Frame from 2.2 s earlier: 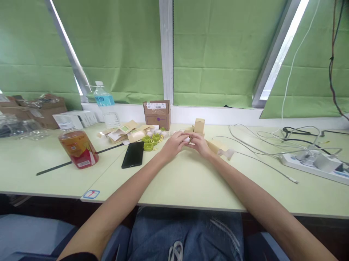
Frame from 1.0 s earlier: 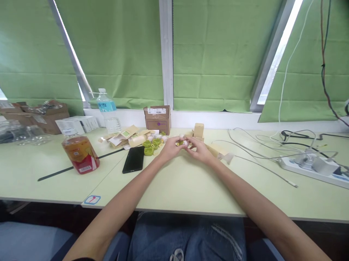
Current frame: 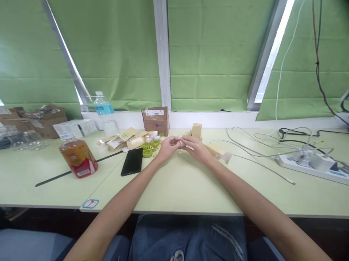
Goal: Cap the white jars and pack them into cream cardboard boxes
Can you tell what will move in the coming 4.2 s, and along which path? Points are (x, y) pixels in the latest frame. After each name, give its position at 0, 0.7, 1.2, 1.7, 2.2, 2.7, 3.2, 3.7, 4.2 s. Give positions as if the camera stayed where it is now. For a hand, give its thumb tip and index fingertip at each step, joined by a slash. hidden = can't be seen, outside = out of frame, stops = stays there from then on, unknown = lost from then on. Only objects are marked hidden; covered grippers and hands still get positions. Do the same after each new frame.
small white jar: (181, 142) (179, 139) (179, 139) (180, 140) (182, 141) (183, 143) (184, 141) (193, 135) (184, 139)
green plastic cap: hidden hidden hidden hidden hidden hidden (180, 143) (173, 137) (181, 145)
left hand: (183, 143)/(182, 142) (182, 143)/(181, 144) (181, 142)/(181, 143) (181, 143)/(182, 142) (184, 145)/(184, 143) (183, 143)/(184, 142) (184, 141)/(183, 138) (176, 136)/(173, 133) (183, 141)/(182, 140)
right hand: (182, 147)/(178, 141) (182, 145)/(178, 142) (182, 144)/(177, 144) (181, 144)/(179, 144) (183, 145)/(180, 145) (182, 147)/(180, 141) (182, 145)/(180, 140) (189, 138)/(188, 134) (183, 142)/(182, 135)

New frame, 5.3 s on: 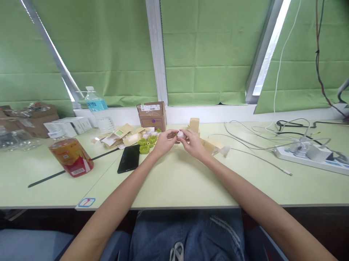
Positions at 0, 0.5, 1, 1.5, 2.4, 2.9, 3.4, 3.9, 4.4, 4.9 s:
right hand: (179, 138)/(176, 132) (179, 136)/(178, 133) (180, 139)/(176, 136) (179, 140)/(176, 136) (179, 139)/(175, 132) (178, 140)/(177, 130) (179, 140)/(178, 136) (181, 139)/(179, 143) (181, 141)/(177, 139) (180, 142)/(175, 139)

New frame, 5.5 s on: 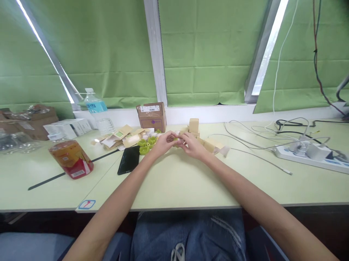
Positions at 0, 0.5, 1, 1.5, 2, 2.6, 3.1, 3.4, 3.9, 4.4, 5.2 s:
small white jar: hidden hidden (180, 137) (180, 136) (179, 141) (183, 169) (183, 165) (186, 166) (190, 168) stops
green plastic cap: hidden (174, 139) (177, 143) (178, 142) (178, 154) (178, 172) (189, 166) (191, 173) (194, 171) (194, 171) (194, 173)
left hand: (181, 143)/(177, 139) (179, 139)/(176, 137) (180, 135)/(180, 138) (183, 137)/(181, 136) (183, 141)/(180, 140) (185, 176)/(188, 171) (184, 169)/(187, 166) (187, 170)/(190, 166) (189, 173)/(193, 170) (188, 174)/(193, 171) (190, 175)/(194, 176)

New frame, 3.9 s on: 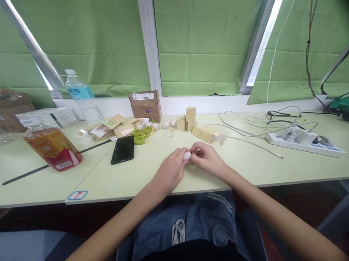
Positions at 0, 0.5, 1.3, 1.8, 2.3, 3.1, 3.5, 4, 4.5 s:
small white jar: (187, 155) (187, 157) (188, 157) (188, 157) (190, 158) (186, 161) stops
green plastic cap: (191, 157) (192, 158) (192, 160) hidden hidden (180, 164) (178, 165) hidden hidden
left hand: (186, 160)/(190, 157) (186, 161)/(191, 158) (187, 161)/(192, 162) (188, 161)/(194, 162) (190, 167)/(197, 157) (183, 160)/(182, 159) (182, 165)/(177, 161) (182, 165)/(181, 160) (182, 162)/(181, 161)
right hand: (191, 157)/(189, 155) (193, 158)/(198, 165) (194, 159)/(197, 168) (195, 158)/(197, 168) (185, 163)/(183, 159) (184, 169)/(181, 160) (182, 172)/(178, 163) (181, 169)/(176, 159) (180, 168)/(179, 163)

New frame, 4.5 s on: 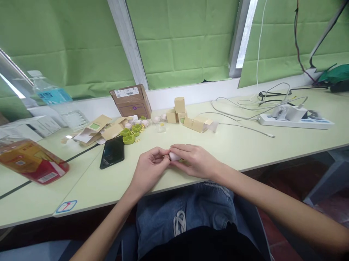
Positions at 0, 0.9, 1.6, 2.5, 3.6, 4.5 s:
green plastic cap: hidden hidden (175, 156) (150, 120) (157, 124) (158, 127)
left hand: (173, 157)/(172, 156) (174, 156)/(172, 155) (175, 156)/(173, 151) (155, 118)/(150, 117) (162, 128)/(158, 121) (163, 129)/(157, 126)
right hand: (171, 163)/(170, 158) (169, 162)/(172, 161) (172, 162)/(162, 143) (161, 132)/(163, 119) (157, 137)/(156, 119) (158, 136)/(155, 125)

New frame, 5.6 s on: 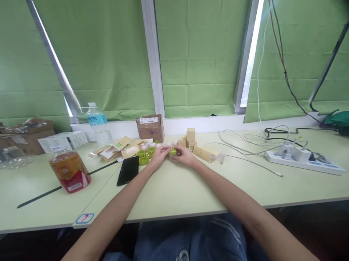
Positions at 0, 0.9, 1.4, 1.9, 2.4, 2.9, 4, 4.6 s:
cream cardboard box: (130, 151) (130, 151) (130, 151) (133, 148) (132, 139) (171, 138) (171, 144) (160, 138)
cream cardboard box with green label: (121, 144) (121, 144) (121, 144) (117, 144) (92, 159) stops
cream cardboard box with open flaps: (105, 150) (105, 150) (105, 150) (106, 148) (109, 153) stops
left hand: (173, 149)/(170, 149) (173, 150)/(174, 152) (165, 143)/(164, 142) (135, 154)/(130, 148) (134, 146)/(126, 140) (173, 146)/(165, 139) (176, 152)/(172, 137) (168, 140)/(162, 134)
right hand: (171, 159)/(169, 149) (171, 155)/(168, 154) (170, 155)/(170, 155) (174, 154)/(174, 150) (174, 154)/(175, 148) (173, 143)/(173, 135) (173, 146)/(174, 138) (168, 153)/(167, 140)

